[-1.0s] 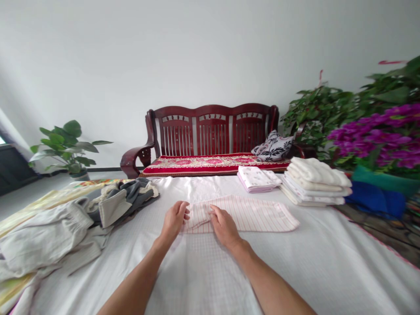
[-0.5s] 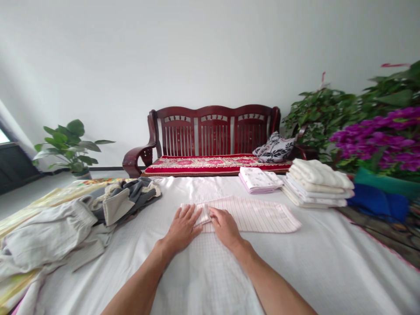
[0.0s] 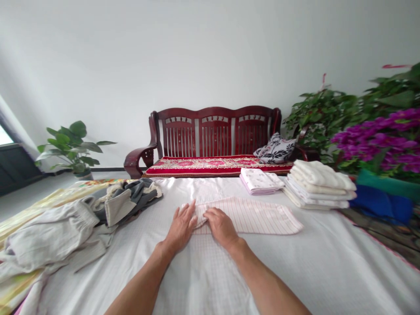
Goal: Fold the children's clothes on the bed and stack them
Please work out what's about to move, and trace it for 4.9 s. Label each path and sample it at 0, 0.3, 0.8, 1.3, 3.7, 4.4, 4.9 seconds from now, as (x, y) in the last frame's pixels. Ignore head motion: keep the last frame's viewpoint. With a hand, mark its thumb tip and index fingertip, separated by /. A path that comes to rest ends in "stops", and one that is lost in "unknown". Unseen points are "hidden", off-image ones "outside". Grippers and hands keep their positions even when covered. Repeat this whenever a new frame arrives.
pink striped children's garment: (241, 217) (241, 217) (242, 217) (243, 215) (250, 218) (236, 212) (221, 217)
left hand: (196, 217)/(196, 202) (203, 227)/(203, 210) (185, 212)/(182, 202) (196, 205)/(196, 207) (218, 207)/(212, 201) (204, 204)/(203, 204) (199, 214)/(201, 203)
right hand: (209, 218)/(201, 218) (215, 221)/(206, 221) (219, 219)/(210, 210) (216, 219)/(207, 217) (287, 209)/(292, 206) (270, 201)/(271, 201) (242, 215)/(236, 204)

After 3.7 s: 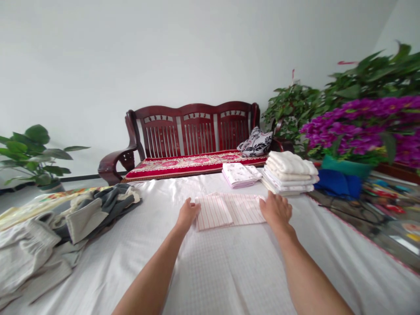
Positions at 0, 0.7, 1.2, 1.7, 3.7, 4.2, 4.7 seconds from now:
pink striped children's garment: (231, 211) (217, 207) (202, 214) (200, 214) (213, 211) stops
left hand: (200, 204)/(195, 199) (185, 204)/(184, 204) (180, 215)/(182, 203) (181, 215)/(180, 203) (204, 203)/(208, 196) (206, 208)/(206, 198) (212, 216)/(213, 202)
right hand: (263, 199)/(268, 195) (248, 193)/(250, 192) (222, 209)/(217, 199) (218, 218)/(210, 210) (224, 205)/(224, 214) (228, 207)/(227, 211) (228, 212)/(229, 205)

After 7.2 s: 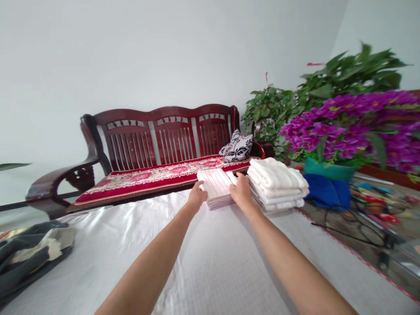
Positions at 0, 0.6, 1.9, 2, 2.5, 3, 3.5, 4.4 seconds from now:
dark grey garment with cream cuffs: (28, 255) (28, 255) (28, 255) (28, 255) (28, 255) outside outside outside
left hand: (206, 193)/(204, 181) (212, 193)/(209, 183) outside/(103, 300) outside/(98, 303) outside/(52, 294) outside outside/(17, 300) (48, 297)/(54, 281)
right hand: (233, 184)/(235, 172) (221, 184)/(220, 178) (172, 276)/(170, 257) (173, 276)/(171, 257) (172, 279)/(170, 258) (172, 282)/(169, 261) (171, 282)/(168, 263) (173, 278)/(170, 259)

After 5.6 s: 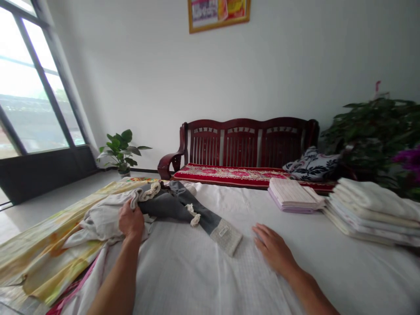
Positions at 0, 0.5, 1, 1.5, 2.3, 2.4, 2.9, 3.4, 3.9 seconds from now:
light grey ribbed pants: (108, 219) (187, 232) (224, 237) (253, 241) (250, 242) stops
dark grey garment with cream cuffs: (172, 206) (172, 206) (172, 206) (164, 202) (159, 201) stops
left hand: (138, 203)/(133, 197) (259, 244)/(265, 228) (199, 211)/(211, 205) (189, 206)/(194, 207) unknown

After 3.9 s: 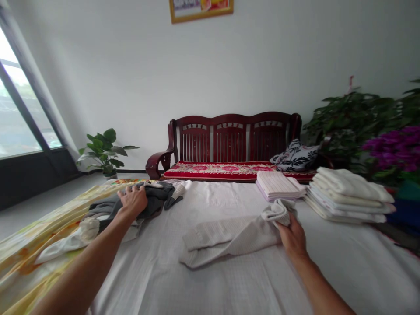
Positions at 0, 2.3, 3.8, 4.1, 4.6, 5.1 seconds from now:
light grey ribbed pants: (238, 235) (235, 247) (236, 239) (237, 241) stops
left hand: (145, 194)/(146, 189) (174, 218)/(175, 218) (173, 200)/(169, 194) (173, 240)/(169, 240) (166, 225)/(162, 228) (182, 202)/(179, 204)
right hand: (274, 215)/(276, 208) (296, 219)/(294, 216) unknown

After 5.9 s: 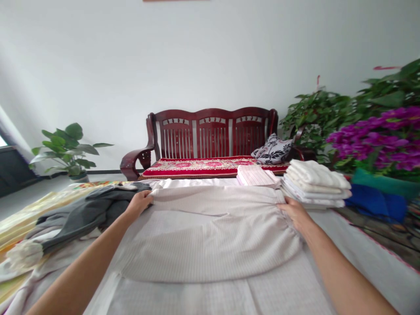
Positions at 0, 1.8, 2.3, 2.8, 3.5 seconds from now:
left hand: (154, 198)/(155, 198) (131, 223)/(129, 225) (189, 207)/(191, 209) (219, 202)/(212, 212) (221, 209)/(226, 202)
right hand: (276, 205)/(274, 198) (284, 208)/(287, 206) (279, 211)/(277, 201) (284, 209)/(281, 201) (281, 209)/(277, 206)

